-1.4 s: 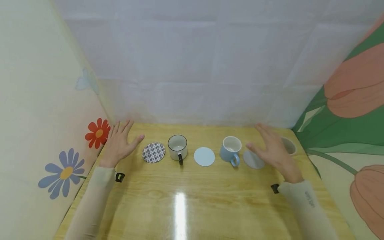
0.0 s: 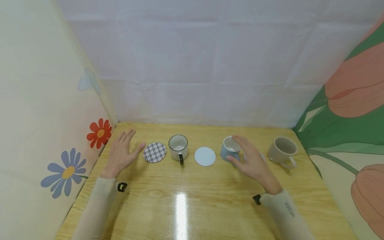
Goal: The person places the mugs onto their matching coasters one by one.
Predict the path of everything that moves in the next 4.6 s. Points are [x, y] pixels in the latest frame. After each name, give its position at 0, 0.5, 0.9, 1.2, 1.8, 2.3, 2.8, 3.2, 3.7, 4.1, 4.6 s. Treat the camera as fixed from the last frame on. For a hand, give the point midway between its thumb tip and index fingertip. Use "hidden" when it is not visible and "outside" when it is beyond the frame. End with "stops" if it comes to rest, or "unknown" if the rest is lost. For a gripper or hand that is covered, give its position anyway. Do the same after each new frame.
left hand: [141, 138] [142, 141] [143, 144] [144, 145] [147, 149] [149, 150] [150, 152] [149, 154] stops
right hand: [233, 148] [225, 151] [219, 154] [215, 156] [203, 161] [197, 164] [193, 167] [190, 167] [189, 164] [187, 164] [183, 164]

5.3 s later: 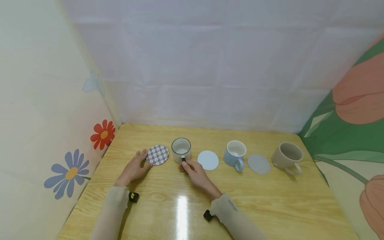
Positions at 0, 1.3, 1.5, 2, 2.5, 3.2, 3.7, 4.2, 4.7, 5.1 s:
white mug with black rim and handle: [181, 151] [182, 150] [183, 150] [180, 149] [178, 147] [174, 144] [172, 144] [170, 142] [166, 141] [165, 141]
right hand: [184, 166] [182, 166] [183, 166] [181, 165] [180, 163] [177, 161] [175, 160] [174, 158] [172, 156] [171, 155]

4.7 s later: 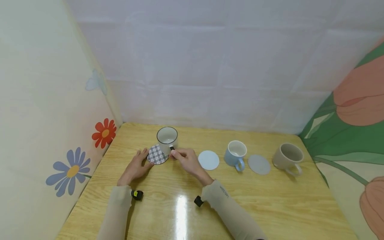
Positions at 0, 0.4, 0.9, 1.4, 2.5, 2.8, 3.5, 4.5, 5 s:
white mug with black rim and handle: [167, 141] [166, 140] [166, 140] [164, 140] [160, 140] [160, 141] [158, 143] [157, 144] [156, 146]
right hand: [172, 156] [171, 155] [171, 154] [169, 154] [166, 155] [165, 155] [164, 157] [161, 159] [161, 160]

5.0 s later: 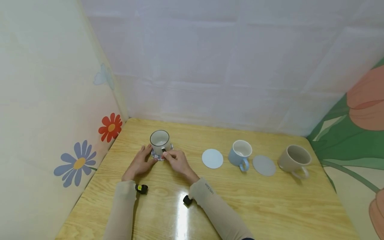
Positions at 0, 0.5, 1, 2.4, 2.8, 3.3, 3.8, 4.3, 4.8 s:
left hand: [156, 152] [156, 152] [156, 152] [157, 151] [153, 150] [147, 147] [146, 145] [149, 142] [153, 140]
right hand: [165, 157] [164, 158] [163, 158] [164, 155] [166, 157] [171, 157] [177, 158] [186, 156] [197, 157]

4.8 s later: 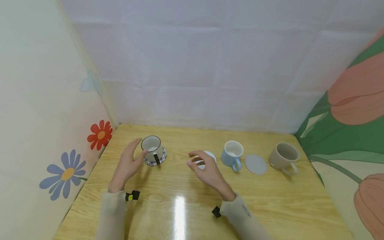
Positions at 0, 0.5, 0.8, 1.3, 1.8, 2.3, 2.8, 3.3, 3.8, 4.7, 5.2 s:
left hand: [146, 145] [156, 145] [161, 146] [173, 147] [181, 149] [185, 150] [189, 150] [194, 153] [197, 157] [201, 161] [202, 162]
right hand: [190, 160] [200, 159] [206, 159] [217, 157] [225, 156] [232, 154] [240, 154] [244, 153] [245, 156] [242, 163] [242, 164]

